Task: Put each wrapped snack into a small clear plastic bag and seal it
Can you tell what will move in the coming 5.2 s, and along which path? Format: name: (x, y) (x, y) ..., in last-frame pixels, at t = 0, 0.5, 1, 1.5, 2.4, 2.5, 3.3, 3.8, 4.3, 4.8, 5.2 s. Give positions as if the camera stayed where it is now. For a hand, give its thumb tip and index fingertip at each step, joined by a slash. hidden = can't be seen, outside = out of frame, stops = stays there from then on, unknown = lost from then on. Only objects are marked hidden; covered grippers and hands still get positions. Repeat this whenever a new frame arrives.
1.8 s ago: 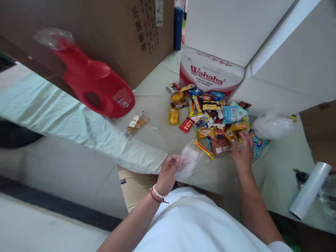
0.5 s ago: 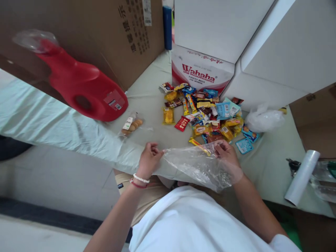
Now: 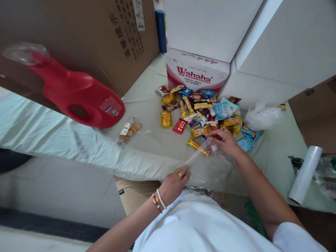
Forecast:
clear plastic wrap sheet: (207, 167) (199, 166) (184, 170) (188, 168) (203, 169) stops
blue biscuit packet: (245, 145) (245, 145) (245, 145) (245, 145) (245, 145) (245, 145) (216, 156) (201, 161) (198, 161) stops
blue biscuit packet: (250, 132) (250, 132) (250, 132) (250, 132) (250, 132) (250, 132) (250, 132) (250, 132) (246, 133) (247, 129) (229, 162)
left hand: (184, 179)/(191, 174) (185, 161)/(185, 165) (166, 160)/(167, 157) (178, 161)/(176, 150) (200, 164)/(200, 160) (192, 161)/(192, 153) (186, 179)/(186, 152) (185, 180)/(186, 151) unknown
right hand: (209, 138)/(208, 136) (199, 174)/(193, 169) (196, 169)/(186, 154) (199, 167)/(192, 151) (195, 163)/(189, 154) (192, 165)/(188, 151) (253, 148)/(254, 150) (208, 161)/(207, 164) (242, 136)/(252, 131) (252, 136)/(249, 134) (240, 167)/(233, 162)

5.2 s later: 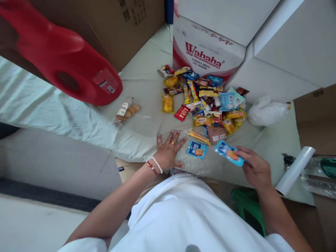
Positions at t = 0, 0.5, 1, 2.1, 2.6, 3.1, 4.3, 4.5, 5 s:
clear plastic wrap sheet: (198, 158) (194, 158) (189, 154) (195, 151) (196, 147) (197, 148) (192, 145) (195, 146) (200, 148)
blue biscuit packet: (229, 153) (228, 144) (194, 148) (197, 149) (197, 149) (197, 149) (192, 144) (195, 145) (195, 146)
left hand: (183, 165)/(185, 139) (182, 165)/(185, 139) (173, 152)/(172, 134) (172, 147)/(175, 147) (174, 139)/(173, 140) (182, 150)/(183, 151) (179, 142)/(174, 143) (185, 148)/(185, 150) (192, 158)/(197, 152)
right hand: (238, 159)/(232, 153) (230, 149)/(225, 143) (197, 149)/(201, 142) (218, 154)/(215, 155) (214, 142)/(211, 135) (179, 129)/(180, 130) (193, 158)/(183, 152) (195, 161)/(185, 154) (212, 147)/(209, 137)

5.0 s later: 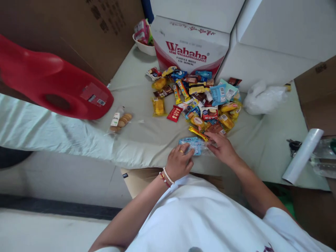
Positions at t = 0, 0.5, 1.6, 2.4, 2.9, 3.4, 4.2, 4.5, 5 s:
clear plastic wrap sheet: (197, 147) (200, 147) (203, 144) (282, 109) hidden hidden hidden hidden hidden
blue biscuit packet: (191, 146) (192, 144) (203, 144) (282, 109) hidden hidden hidden hidden hidden
white plastic bowl: (145, 46) (145, 46) (145, 46) (145, 46) (145, 46) (145, 46) (139, 47) (119, 52) (192, 71)
pink snack packet: (141, 31) (141, 31) (141, 31) (141, 31) (141, 31) (141, 31) (138, 35) (124, 38) (174, 70)
left hand: (191, 158)/(194, 151) (195, 157)/(196, 149) (198, 167)/(206, 151) (165, 148)/(168, 144) (167, 148)/(170, 145) (165, 150)/(169, 148) (166, 151)/(168, 149) (162, 151)/(167, 148) (164, 150)/(167, 149)
right hand: (208, 144)/(204, 134) (214, 148)/(215, 148) (201, 149)/(202, 146) (294, 101)/(290, 102) unknown

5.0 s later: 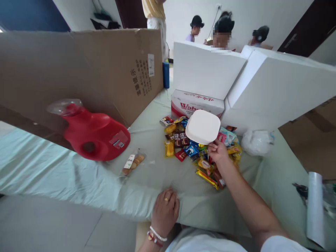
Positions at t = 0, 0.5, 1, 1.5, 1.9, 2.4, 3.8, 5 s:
white plastic bowl: (203, 127) (309, 136) (286, 155) (286, 150) (285, 147) stops
pink snack packet: (186, 122) (217, 140) stops
clear plastic wrap sheet: hidden hidden hidden hidden hidden (229, 156) (197, 192) (204, 190)
left hand: (174, 197)/(178, 195) (175, 195)/(178, 195) (177, 195)/(178, 194) (177, 193)/(178, 192) (177, 193)/(178, 192) (187, 199)/(187, 194) (180, 190)/(175, 189) (184, 182)/(186, 187)
right hand: (210, 134)/(214, 137) (299, 157)/(301, 160) (280, 162)/(280, 165) unknown

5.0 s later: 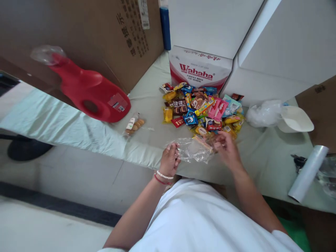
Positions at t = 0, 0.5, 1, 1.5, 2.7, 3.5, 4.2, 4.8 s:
clear plastic wrap sheet: (194, 150) (186, 161) (204, 165) (198, 155) (194, 156) (189, 154) (190, 155) (179, 153)
brown snack packet: (198, 100) (198, 100) (198, 100) (198, 100) (198, 100) (198, 100) (214, 95) (184, 157)
left hand: (176, 142)/(179, 147) (164, 152)/(145, 138) (198, 159)/(195, 163) (179, 144)/(179, 152) (180, 153)/(183, 144) (180, 156)/(182, 145) (176, 158)/(178, 145) (176, 158)/(178, 144)
right hand: (213, 143)/(214, 136) (208, 151)/(203, 149) (217, 163)/(213, 162) (223, 161)/(222, 156) (208, 133)/(206, 132) (203, 159)/(200, 159) (211, 95)/(212, 92) (188, 162)/(184, 150)

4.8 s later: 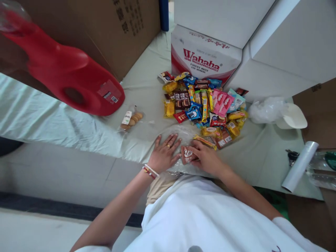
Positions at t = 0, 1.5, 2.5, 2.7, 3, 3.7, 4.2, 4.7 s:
clear plastic wrap sheet: (184, 150) (185, 153) (180, 154) (184, 157) (183, 156) (183, 152) (184, 151) (183, 148)
red snack packet: (181, 117) (173, 114) (185, 149) stops
left hand: (180, 154)/(182, 140) (174, 161)/(173, 143) (167, 156)/(164, 140) (161, 159)/(171, 154) (159, 154)/(162, 145) (165, 146)/(167, 134) (162, 170)/(172, 160) (169, 141)/(166, 149)
right hand: (193, 159)/(189, 147) (174, 115)/(177, 108) (190, 156)/(185, 140) (202, 167)/(198, 156) (204, 169)/(201, 166) (202, 156)/(199, 157) (197, 146)/(199, 148) (202, 148)/(205, 150)

